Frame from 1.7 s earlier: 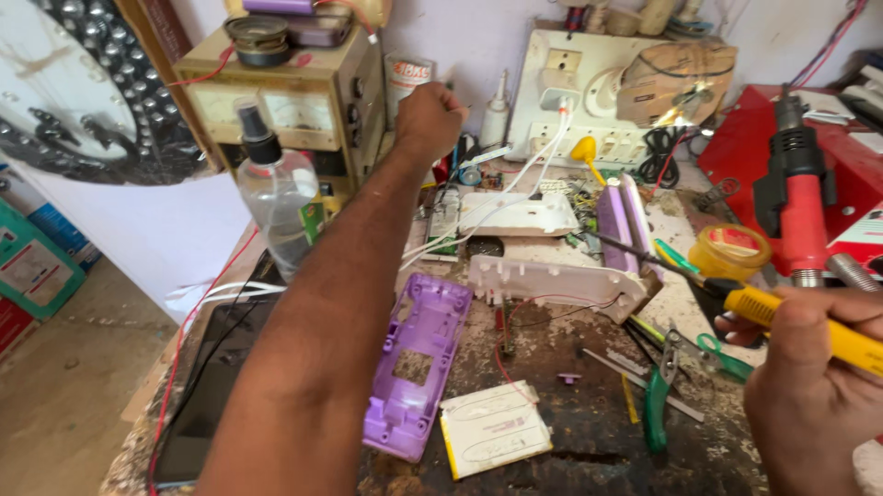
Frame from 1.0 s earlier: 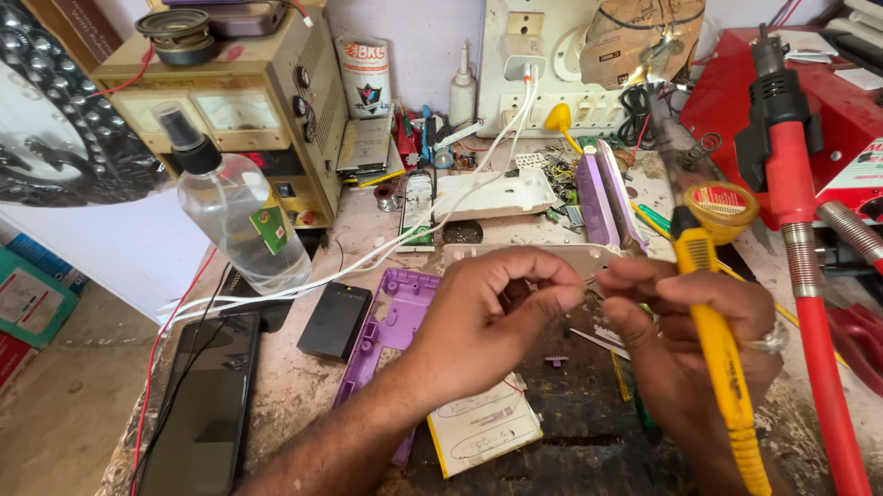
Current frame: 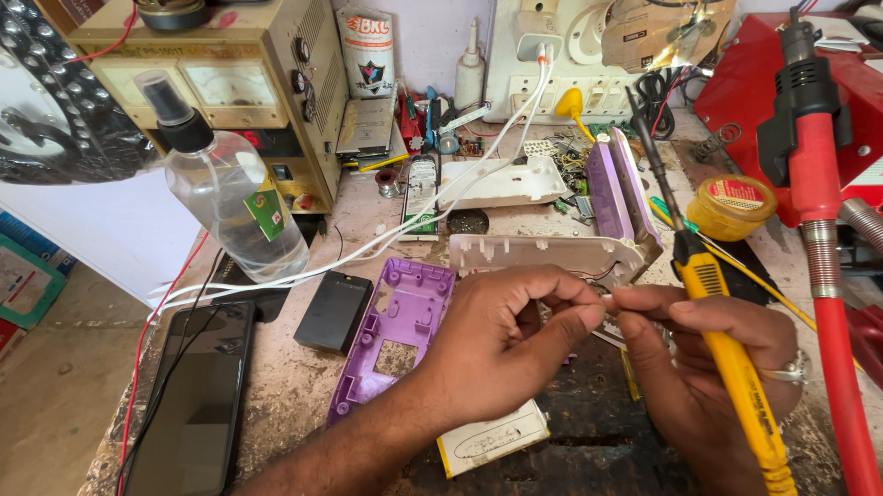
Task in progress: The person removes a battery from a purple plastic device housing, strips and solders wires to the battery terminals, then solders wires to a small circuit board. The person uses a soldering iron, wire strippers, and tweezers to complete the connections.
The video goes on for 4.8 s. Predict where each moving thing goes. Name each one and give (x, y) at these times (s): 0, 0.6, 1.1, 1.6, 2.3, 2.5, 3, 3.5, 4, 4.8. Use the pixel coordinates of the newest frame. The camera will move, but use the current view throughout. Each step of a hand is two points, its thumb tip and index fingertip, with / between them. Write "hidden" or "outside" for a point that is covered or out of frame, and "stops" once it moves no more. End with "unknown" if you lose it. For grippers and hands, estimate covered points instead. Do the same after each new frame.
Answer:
yellow soldering iron: (704, 280) outside (756, 124) (768, 144) stops
green-handled wire strippers: (675, 337) (675, 337) (675, 337) (675, 337) (622, 338) (610, 339) (622, 341) (636, 363) (629, 356) (626, 359)
short thin wire: (607, 302) (584, 285) (577, 277) (604, 311) (581, 271) (586, 277) (588, 281) (600, 304) (602, 291) (590, 287)
left hand: (587, 318)/(590, 318) (571, 298)/(571, 299) (564, 282)/(559, 289) (587, 318)/(586, 313) (565, 279)/(573, 275) (568, 289)/(577, 283) (573, 301)/(581, 293) (583, 320)/(591, 318) (583, 310)/(592, 299) (578, 304)/(585, 299)
right hand: (631, 330)/(693, 305) outside (736, 126)/(759, 124) (639, 408)/(731, 279) (603, 436)/(628, 307) (589, 425)/(618, 296) (616, 411)/(611, 337) (637, 428)/(643, 379) (618, 417)/(638, 312) (609, 410)/(622, 328)

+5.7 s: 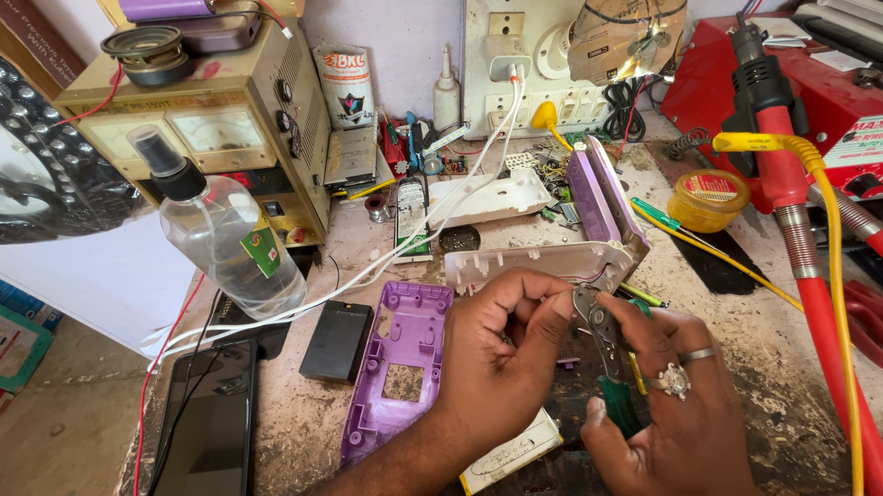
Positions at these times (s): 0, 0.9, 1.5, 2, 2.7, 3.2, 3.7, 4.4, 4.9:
green-handled wire strippers: (611, 355) (613, 357) (608, 355) (605, 354) (715, 322) (691, 328) (770, 327) stops
short thin wire: (574, 287) (575, 290) (571, 287) (571, 287) (577, 284) (581, 286) (586, 303) (592, 287) (600, 294)
left hand: (565, 302)/(568, 303) (564, 304)/(561, 309) (562, 302)/(560, 305) (561, 302)/(560, 305) (566, 298)/(571, 302) (565, 294)/(579, 304) (577, 310)/(587, 321) (536, 281)/(441, 168) (562, 293)/(561, 237)
right hand: (597, 408)/(611, 306) (603, 408)/(604, 311) (598, 408)/(602, 308) (593, 404)/(601, 299) (695, 367)/(724, 285) (653, 343)/(709, 277) (600, 325)/(603, 302) (643, 293)/(641, 287) (632, 298)/(640, 295)

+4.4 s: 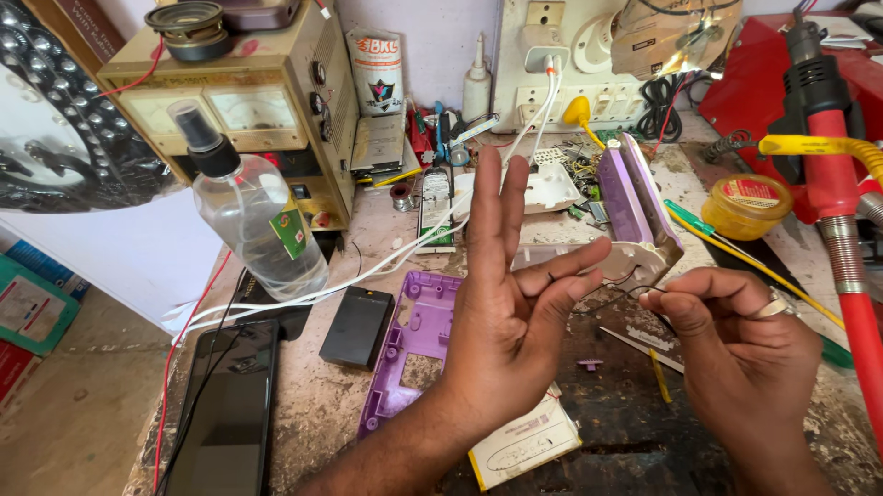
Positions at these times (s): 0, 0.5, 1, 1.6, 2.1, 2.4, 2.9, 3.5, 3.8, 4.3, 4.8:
short thin wire: (624, 288) (632, 296) (632, 308) (629, 317) (620, 315) (617, 311) (614, 312) (611, 317) (615, 318) stops
left hand: (566, 278)/(477, 156) (594, 292)/(597, 234) (613, 318)/(614, 313) (608, 329)/(620, 312) (595, 326)/(611, 310) (584, 322)/(602, 307) (591, 323)/(600, 314) (587, 321)/(594, 314) (597, 328)/(606, 301) (596, 333)/(611, 320) (588, 325)/(609, 311)
right hand: (674, 298)/(672, 291) (663, 302)/(672, 300) (644, 321)/(674, 298) (636, 341)/(706, 301) (632, 335)/(694, 291) (629, 332)/(692, 294) (625, 335)/(689, 295) (622, 338)/(681, 297) (628, 335)/(686, 298) (635, 337)/(706, 300) (630, 336)/(688, 298)

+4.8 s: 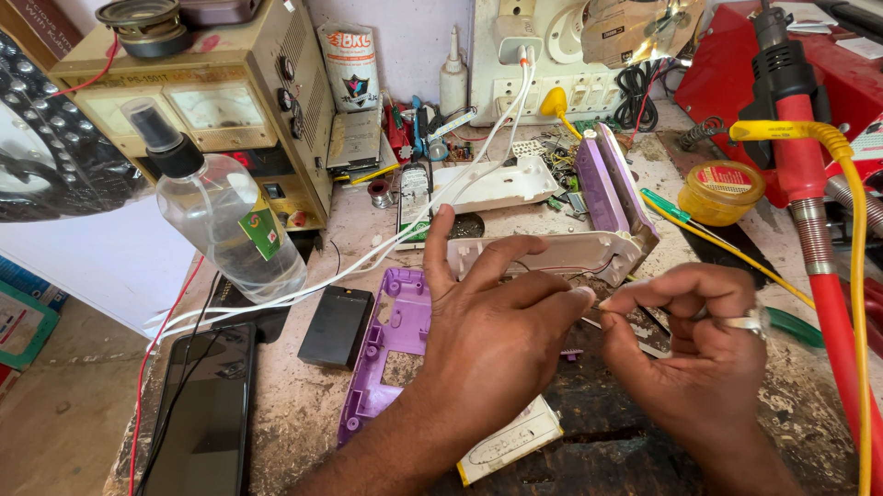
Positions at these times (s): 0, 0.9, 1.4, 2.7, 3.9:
left hand: (566, 315)/(585, 301) (569, 307)/(577, 260) (556, 316)/(576, 296) (571, 310)/(573, 294) (566, 311)/(585, 291)
right hand: (608, 325)/(663, 284) (610, 315)/(673, 286) (606, 322)/(667, 292) (609, 308)/(627, 272) (613, 308)/(627, 301)

